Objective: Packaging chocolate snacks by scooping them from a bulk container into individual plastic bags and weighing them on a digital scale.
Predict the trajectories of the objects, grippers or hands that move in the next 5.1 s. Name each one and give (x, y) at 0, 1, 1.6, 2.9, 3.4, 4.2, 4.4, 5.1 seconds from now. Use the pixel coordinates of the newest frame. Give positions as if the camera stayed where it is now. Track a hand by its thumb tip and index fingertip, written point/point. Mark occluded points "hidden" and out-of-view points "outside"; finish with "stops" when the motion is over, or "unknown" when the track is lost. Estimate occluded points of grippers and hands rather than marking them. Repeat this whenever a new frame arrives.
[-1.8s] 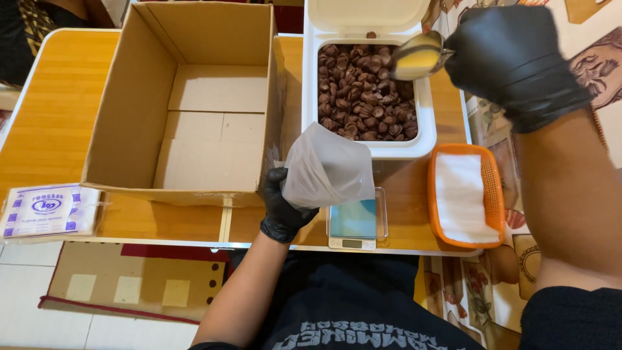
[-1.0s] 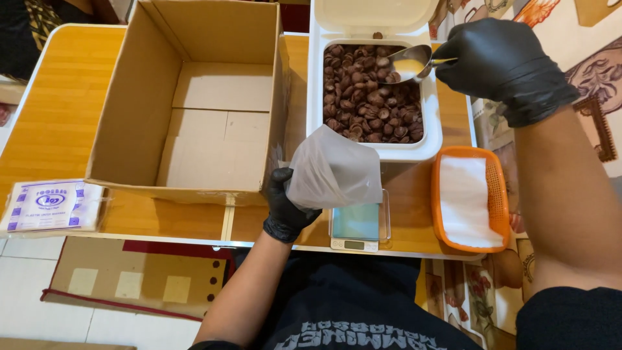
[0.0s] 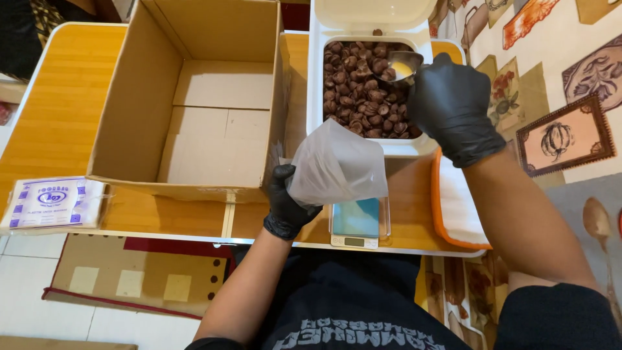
metal scoop: (400, 70) (401, 74) (427, 86) (400, 194) (376, 196) (398, 102) (401, 86) (404, 96)
translucent plastic bag: (334, 167) (335, 167) (330, 169) (372, 194) (381, 193) (332, 153) (331, 157) (335, 158)
left hand: (292, 166)/(318, 152) (294, 164)/(324, 151) (288, 174)/(308, 168) (326, 189)/(349, 189) (328, 185)/(354, 183) (291, 163)/(316, 154) stops
right hand: (430, 87)/(430, 83) (424, 91)/(426, 85) (472, 115)/(467, 94) (480, 190)/(445, 169) (463, 178)/(444, 182) (457, 92)/(433, 89) (460, 83)/(438, 73) (459, 88)/(430, 85)

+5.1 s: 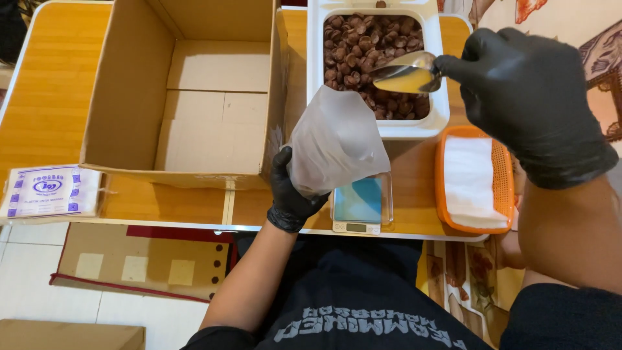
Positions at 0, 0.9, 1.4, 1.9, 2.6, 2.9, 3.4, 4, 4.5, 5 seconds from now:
metal scoop: (410, 74) (415, 45) (417, 30) (415, 32) (406, 35) (408, 35) (404, 35) (448, 65) (448, 161) (414, 190)
translucent plastic bag: (335, 141) (337, 140) (337, 137) (339, 142) (340, 141) (339, 142) (341, 144) (341, 148) (357, 176) (404, 181)
left hand: (289, 147)/(315, 133) (290, 142)/(321, 131) (290, 146)/(317, 131) (290, 147)/(316, 135) (290, 146)/(316, 134) (290, 147)/(315, 135) (291, 149)/(316, 137) (288, 161)/(310, 150) (302, 178)/(324, 177) (320, 168)/(365, 178)

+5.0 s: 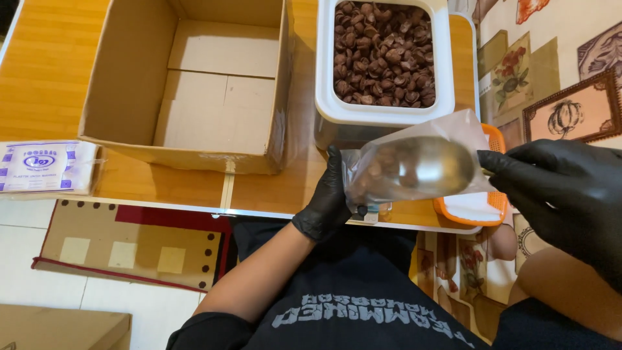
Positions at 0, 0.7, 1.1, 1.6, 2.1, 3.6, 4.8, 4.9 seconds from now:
metal scoop: (426, 167) (417, 174) (417, 175) (417, 172) (421, 171) (441, 164) (431, 162) (427, 162)
translucent plastic bag: (412, 163) (420, 174) (418, 169) (419, 169) (416, 166) (423, 155) (415, 163) (414, 163)
left hand: (330, 146)/(372, 161) (373, 175)/(382, 160) (346, 155)/(376, 156) (357, 160)/(377, 154) (347, 148)/(370, 158) (370, 157)/(376, 151) (367, 163)/(368, 152) (367, 163)/(371, 145)
right hand: (501, 176)/(485, 159) (514, 172)/(502, 177) (505, 169)/(497, 173) (506, 174)/(494, 174) (508, 174)/(487, 167) (530, 176)/(507, 154) (522, 180)/(501, 159) (515, 173)/(503, 158)

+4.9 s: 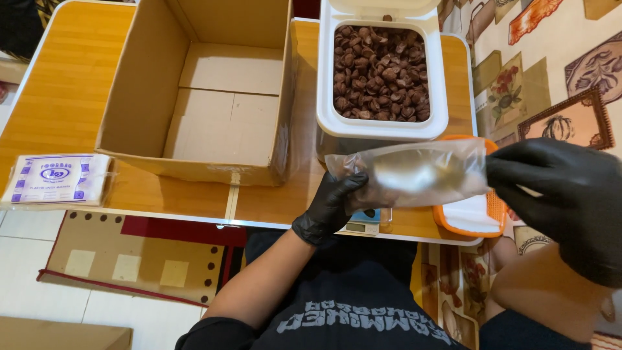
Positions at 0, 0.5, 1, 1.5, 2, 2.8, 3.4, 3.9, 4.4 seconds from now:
metal scoop: (420, 173) (432, 174) (419, 183) (414, 180) (422, 169) (391, 12) (419, 41) (416, 44) (412, 45)
translucent plastic bag: (410, 175) (403, 170) (410, 181) (409, 179) (402, 171) (342, 125) (331, 116) stops
left hand: (364, 175)/(369, 158) (351, 166)/(361, 156) (357, 166)/(364, 155) (356, 167)/(372, 165) (353, 172)/(364, 162) (292, 145)/(330, 135) (285, 137)/(326, 125) (284, 134)/(327, 123) (284, 131)/(325, 118)
right hand: (502, 183)/(491, 169) (520, 167)/(487, 162) (504, 175)/(484, 164) (496, 171)/(481, 166) (497, 162)/(475, 154) (442, 1)/(420, 11) (474, 36)/(448, 31) (464, 39)/(451, 26) (456, 44)/(443, 36)

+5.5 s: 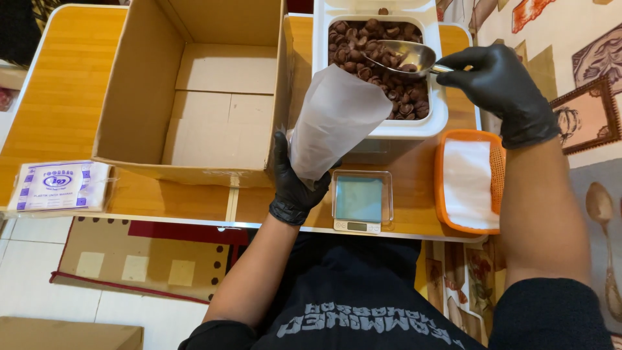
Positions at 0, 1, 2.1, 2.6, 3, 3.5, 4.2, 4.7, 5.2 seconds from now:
metal scoop: (402, 59) (449, 163) (406, 192) (411, 187) (422, 188) (411, 184) (430, 173) (427, 173) (429, 180)
translucent plastic bag: (332, 119) (358, 175) (400, 186) (407, 187) (400, 184) (401, 181) (402, 175) stops
left hand: (278, 137)/(323, 127) (309, 174)/(323, 161) (336, 172)/(371, 164) (349, 174)/(368, 165) (329, 166)/(369, 169) (332, 165)/(362, 162) (342, 173)/(358, 170) (336, 168)/(354, 164) (329, 160)/(354, 167)
right hand: (439, 78)/(438, 65) (530, 186)/(509, 164) (477, 184)/(451, 173) (484, 177)/(458, 169) (496, 183)/(467, 172) (484, 170)/(462, 163) (494, 170)/(479, 155) (492, 174)/(479, 155) (496, 178)/(475, 161)

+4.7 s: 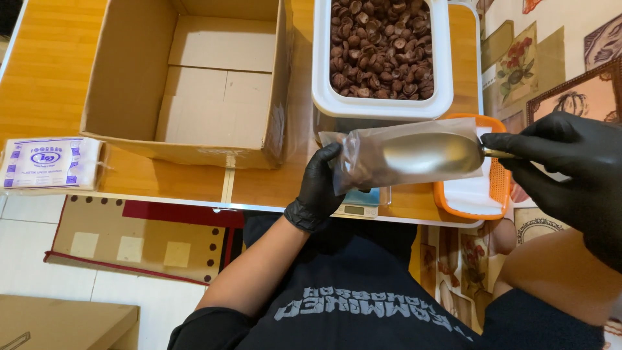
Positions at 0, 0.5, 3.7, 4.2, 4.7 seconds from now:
metal scoop: (434, 155) (436, 161) hidden hidden (443, 50)
translucent plastic bag: (405, 155) (402, 156) (344, 135) stops
left hand: (338, 149)/(357, 145) (332, 141)/(357, 148) (294, 115)/(319, 108) (290, 113)/(315, 106) (289, 113)/(314, 104)

